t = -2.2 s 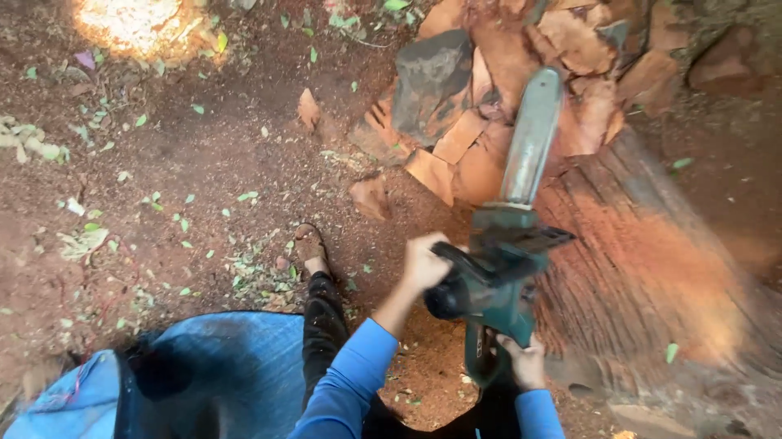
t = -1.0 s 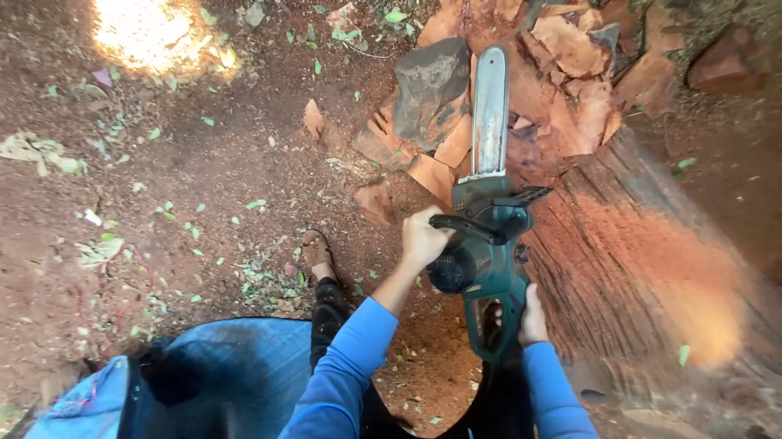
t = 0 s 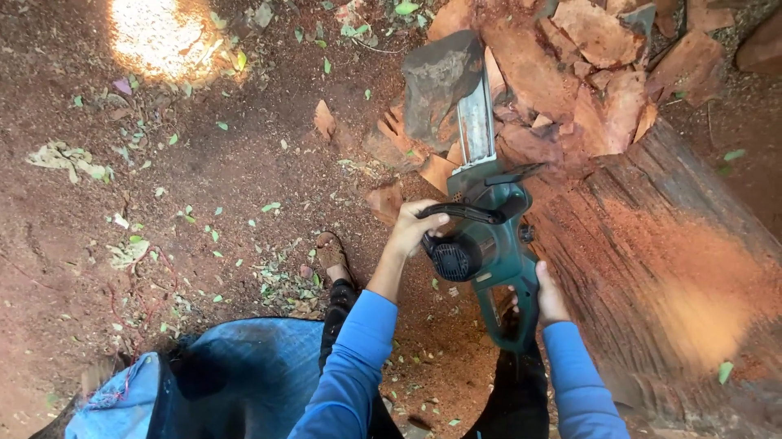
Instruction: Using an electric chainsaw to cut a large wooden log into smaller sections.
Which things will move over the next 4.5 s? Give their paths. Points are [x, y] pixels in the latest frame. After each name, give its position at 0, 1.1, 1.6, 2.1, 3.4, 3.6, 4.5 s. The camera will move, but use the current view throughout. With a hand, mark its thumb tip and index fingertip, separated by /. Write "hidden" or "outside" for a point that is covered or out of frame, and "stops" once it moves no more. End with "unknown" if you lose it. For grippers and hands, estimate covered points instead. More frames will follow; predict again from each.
green electric chainsaw: [489, 222] [485, 233] [490, 222] [502, 215] [478, 252] [478, 254] [482, 213]
left hand: [450, 215]/[447, 209] [441, 222]/[442, 217] [447, 209]/[448, 204] [457, 202]/[456, 199] [432, 247]/[434, 240] [431, 251]/[433, 246] [434, 198]/[435, 194]
right hand: [517, 254]/[514, 266] [525, 267]/[515, 273] [538, 256]/[529, 262] [560, 242]/[546, 262] [525, 289]/[502, 303] [527, 293]/[499, 309] [527, 248]/[515, 257]

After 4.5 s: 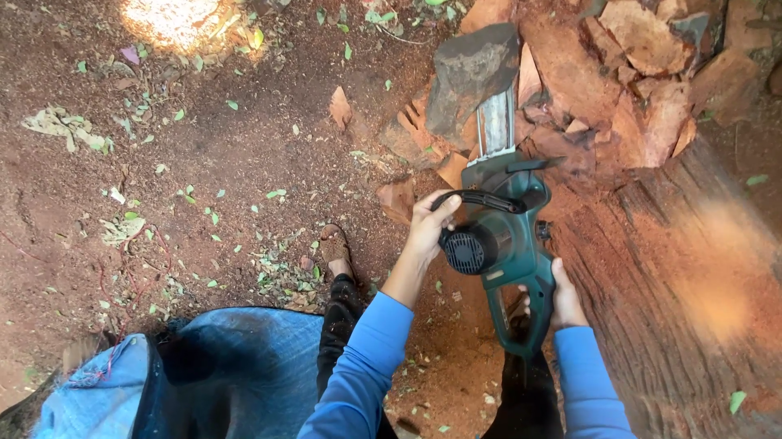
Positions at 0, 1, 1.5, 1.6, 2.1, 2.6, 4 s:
green electric chainsaw: [506, 217] [494, 249] [491, 263] [490, 268] [488, 268] [486, 270] [493, 231]
left hand: [459, 197]/[460, 193] [450, 237]/[451, 231] [444, 256]/[446, 251] [442, 262]/[443, 257] [440, 261]/[442, 257] [437, 262]/[439, 257] [448, 213]/[449, 208]
right hand: [549, 257]/[532, 265] [532, 290]/[516, 298] [536, 306]/[504, 321] [533, 311]/[505, 323] [531, 311]/[501, 326] [528, 312]/[501, 326] [538, 272]/[522, 280]

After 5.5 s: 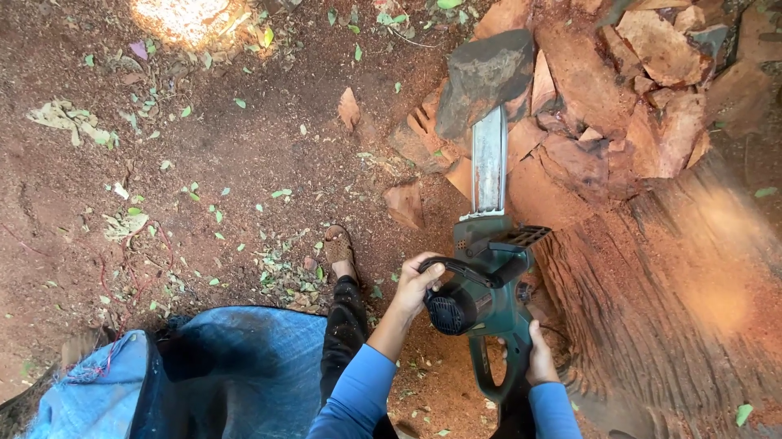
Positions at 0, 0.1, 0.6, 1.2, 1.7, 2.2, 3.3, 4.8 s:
green electric chainsaw: [492, 274] [492, 275] [487, 277] [494, 249] [496, 236] [492, 255] [484, 278] [489, 255]
left hand: [444, 267]/[446, 261] [443, 267]/[444, 262] [440, 270]/[442, 266] [449, 237]/[450, 233] [451, 221]/[453, 216] [444, 243]/[446, 239] [436, 268]/[439, 265] [442, 240]/[444, 235]
right hand: [536, 319]/[503, 332] [534, 319]/[501, 333] [529, 322]/[501, 331] [543, 293]/[511, 305] [541, 278]/[521, 289] [538, 298]/[507, 314] [529, 320]/[498, 337] [528, 294]/[513, 304]

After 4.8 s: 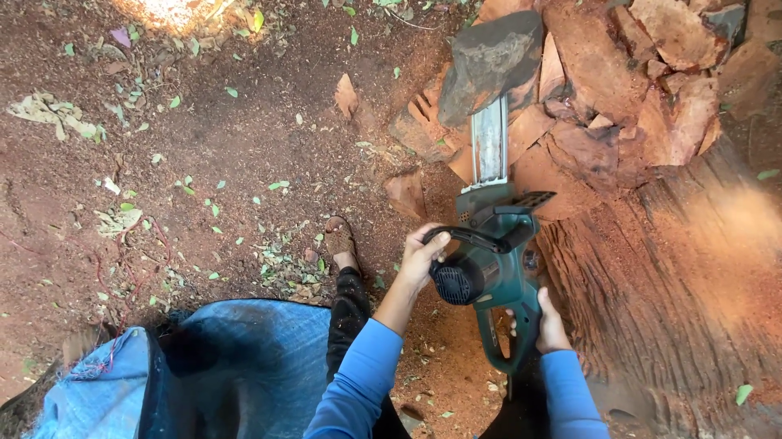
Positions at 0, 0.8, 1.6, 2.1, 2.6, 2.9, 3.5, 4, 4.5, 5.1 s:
green electric chainsaw: [495, 245] [491, 262] [489, 267] [488, 268] [487, 266] [493, 245] [496, 228] [489, 240] [488, 244] [487, 249]
left hand: [449, 232]/[450, 227] [442, 256]/[444, 251] [440, 261]/[442, 257] [438, 263]/[440, 258] [439, 260]/[441, 254] [448, 232]/[448, 226] [447, 212]/[448, 207] [441, 227]/[443, 222] [439, 232]/[442, 227] [439, 238]/[440, 232]
right hand: [534, 284]/[518, 292] [538, 302]/[506, 317] [537, 307]/[505, 322] [536, 308]/[503, 325] [534, 306]/[503, 321] [533, 284]/[515, 292] [533, 264]/[517, 276] [529, 277]/[513, 288] [524, 280]/[509, 291] [522, 285]/[506, 296]

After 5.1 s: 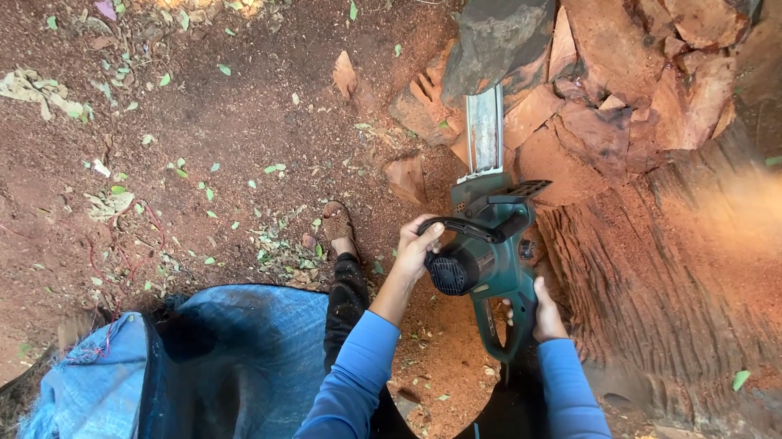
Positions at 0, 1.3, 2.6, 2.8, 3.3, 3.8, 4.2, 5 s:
green electric chainsaw: [491, 235] [488, 246] [492, 229] [494, 217] [493, 214] [490, 222] [489, 230] [486, 240]
left hand: [443, 224]/[444, 218] [440, 236]/[441, 230] [445, 217]/[447, 213] [444, 203]/[445, 199] [446, 199]/[447, 196] [442, 210]/[444, 205] [441, 218]/[443, 213] [436, 231]/[437, 225]
right hand: [526, 272]/[509, 284] [527, 285]/[509, 294] [535, 268]/[516, 279] [530, 255]/[518, 263] [536, 252]/[518, 265] [533, 260]/[516, 272] [534, 268]/[518, 282] [526, 280]/[508, 291]

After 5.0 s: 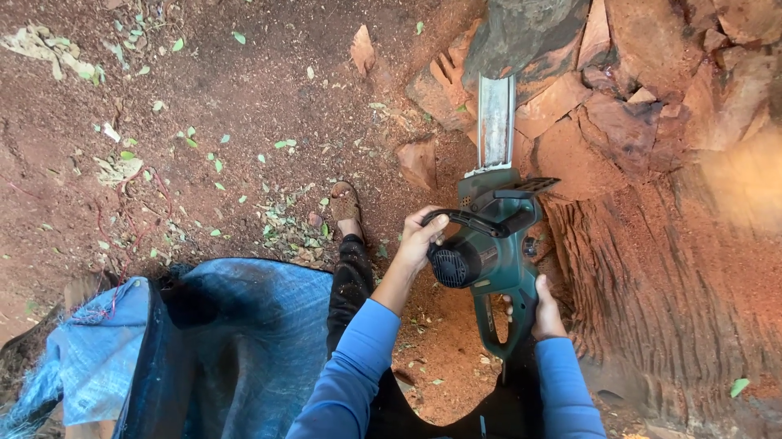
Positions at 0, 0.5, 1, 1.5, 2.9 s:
green electric chainsaw: [496, 230] [499, 209] [499, 204] [495, 213] [488, 200]
left hand: [447, 217]/[448, 212] [451, 193]/[453, 189] [450, 187]/[453, 183] [447, 198]/[449, 193] [438, 183]/[442, 178]
right hand: [533, 273]/[514, 283] [539, 250]/[520, 260] [541, 245]/[520, 257] [535, 255]/[515, 267] [526, 243]/[507, 254]

